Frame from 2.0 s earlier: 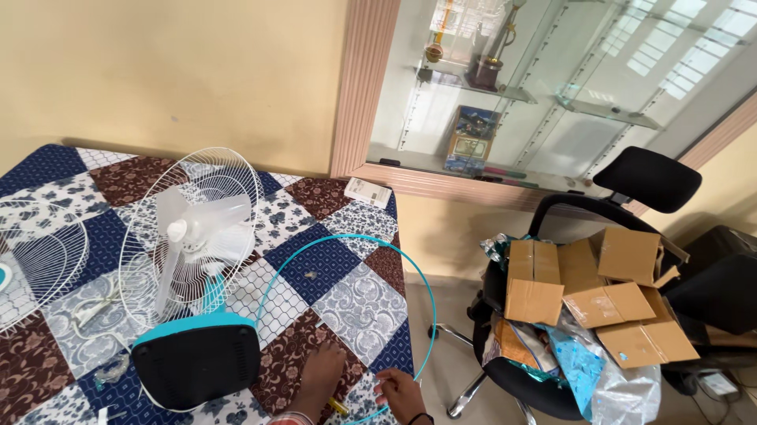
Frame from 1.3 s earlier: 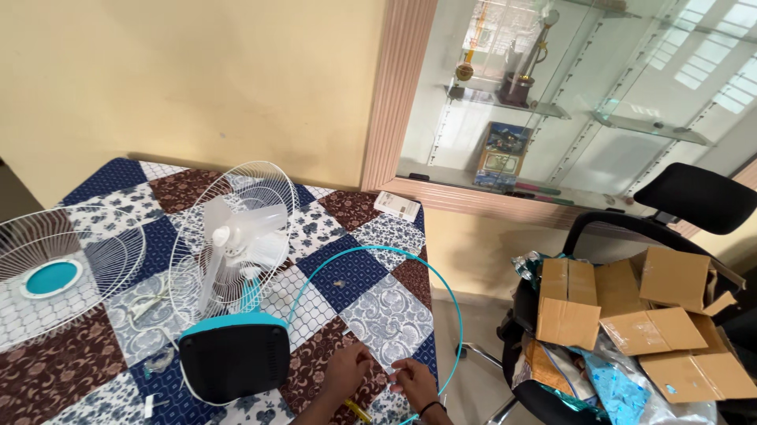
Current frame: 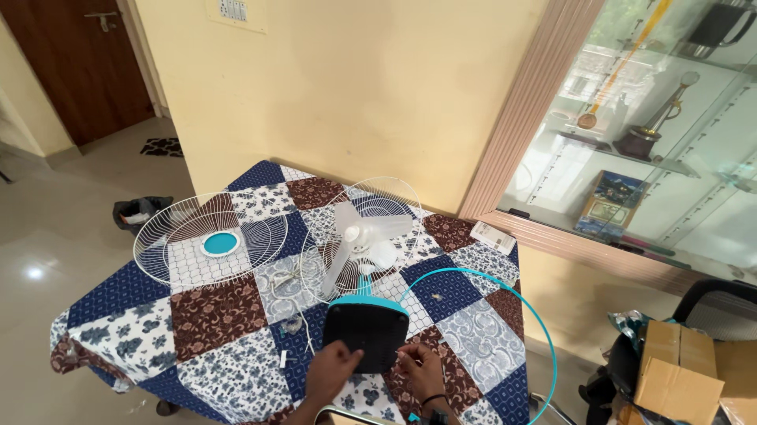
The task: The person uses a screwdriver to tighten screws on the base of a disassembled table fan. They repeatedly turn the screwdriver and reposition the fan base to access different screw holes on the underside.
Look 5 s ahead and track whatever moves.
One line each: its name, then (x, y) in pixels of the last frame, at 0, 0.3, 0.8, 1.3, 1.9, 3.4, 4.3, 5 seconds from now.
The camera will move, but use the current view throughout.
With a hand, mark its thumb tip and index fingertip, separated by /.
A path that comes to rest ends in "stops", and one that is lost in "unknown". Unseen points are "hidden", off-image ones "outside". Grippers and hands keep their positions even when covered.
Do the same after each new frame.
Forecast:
table fan with black and teal base: (365, 300) (364, 300) (367, 298) (372, 255) (381, 238) (375, 242) stops
left hand: (361, 352)/(345, 358) (337, 359)/(300, 324) (347, 339)/(340, 329) (357, 270)/(351, 272) (365, 263)/(371, 264) (356, 268)/(363, 269) (352, 276)/(359, 276) (351, 274)/(359, 275)
right hand: (401, 351)/(400, 351) (399, 352)/(397, 352) (404, 354)/(402, 355) (400, 326)/(398, 327) (387, 302)/(387, 302) (358, 289)/(360, 290) (352, 297)/(352, 292) (349, 296)/(355, 300)

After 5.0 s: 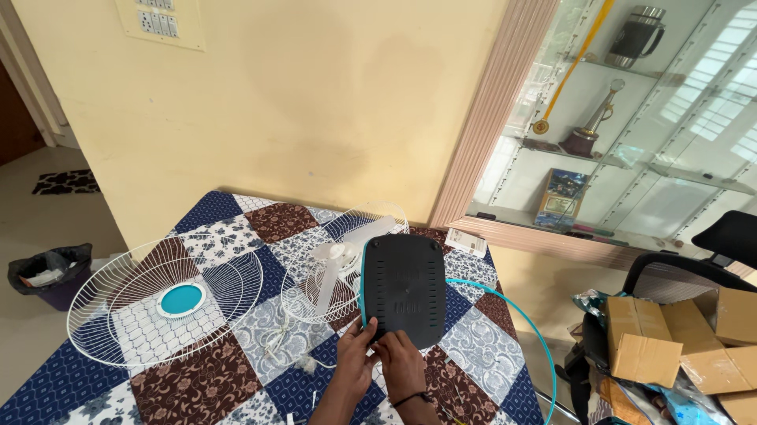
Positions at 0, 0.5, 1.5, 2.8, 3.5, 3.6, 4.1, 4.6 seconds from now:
yellow-handled screwdriver: (455, 421) (455, 421) (455, 421) outside (484, 397) (482, 379) (434, 342) (394, 341)
left hand: (372, 319)/(378, 316) (373, 318)/(379, 315) (372, 312)/(374, 309) (360, 324)/(355, 313) (357, 323)/(366, 313) (358, 321)/(366, 313) (357, 313)/(368, 309) (351, 305)/(363, 301)
right hand: (376, 344)/(383, 346) (381, 345)/(379, 337) (406, 356)/(410, 353) outside (478, 400)/(474, 403) (475, 382)/(475, 379) (432, 347)/(427, 334) (393, 350)/(392, 333)

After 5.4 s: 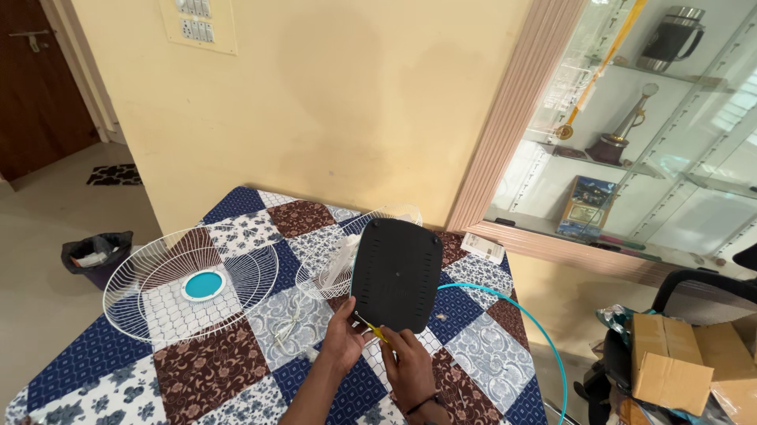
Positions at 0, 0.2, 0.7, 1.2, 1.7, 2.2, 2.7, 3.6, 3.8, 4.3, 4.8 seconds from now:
yellow-handled screwdriver: (375, 331) (375, 332) (377, 330) (375, 327) (370, 326) (389, 324) (373, 329) (368, 325) (370, 331) (375, 324) (377, 324)
right hand: (383, 344)/(383, 330) (383, 345)/(384, 329) (384, 343)/(384, 327) (381, 339)/(382, 325) (377, 326)/(379, 338) (392, 326)/(390, 325) (382, 339)/(381, 325) (377, 319)/(383, 336) (378, 326)/(381, 333) (385, 332)/(387, 321) (386, 332)/(388, 321)

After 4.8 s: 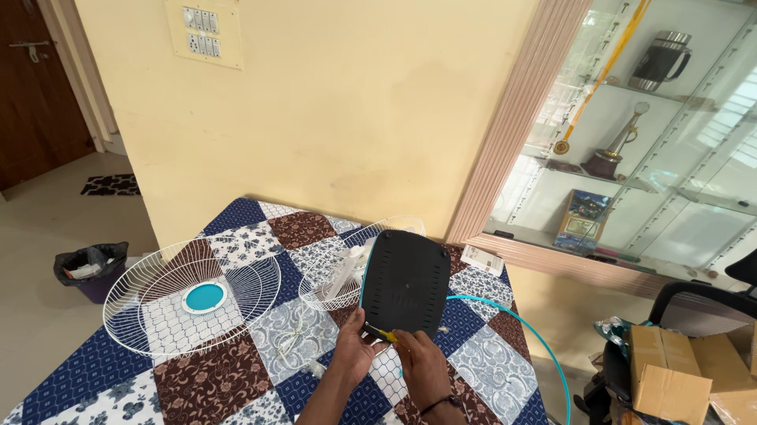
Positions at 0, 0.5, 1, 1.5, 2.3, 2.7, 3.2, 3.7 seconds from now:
left hand: (358, 309)/(371, 306) (359, 310)/(372, 305) (360, 315)/(371, 308) (366, 325)/(373, 308) (369, 324)/(370, 304) (366, 324)/(369, 303) (367, 324)/(369, 304) (362, 319)/(371, 302)
right hand: (395, 343)/(396, 333) (395, 343)/(395, 333) (385, 335)/(394, 349) (398, 330)/(397, 339) (391, 341)/(389, 329) (386, 340)/(391, 343) (388, 339)/(390, 347) (399, 345)/(397, 333)

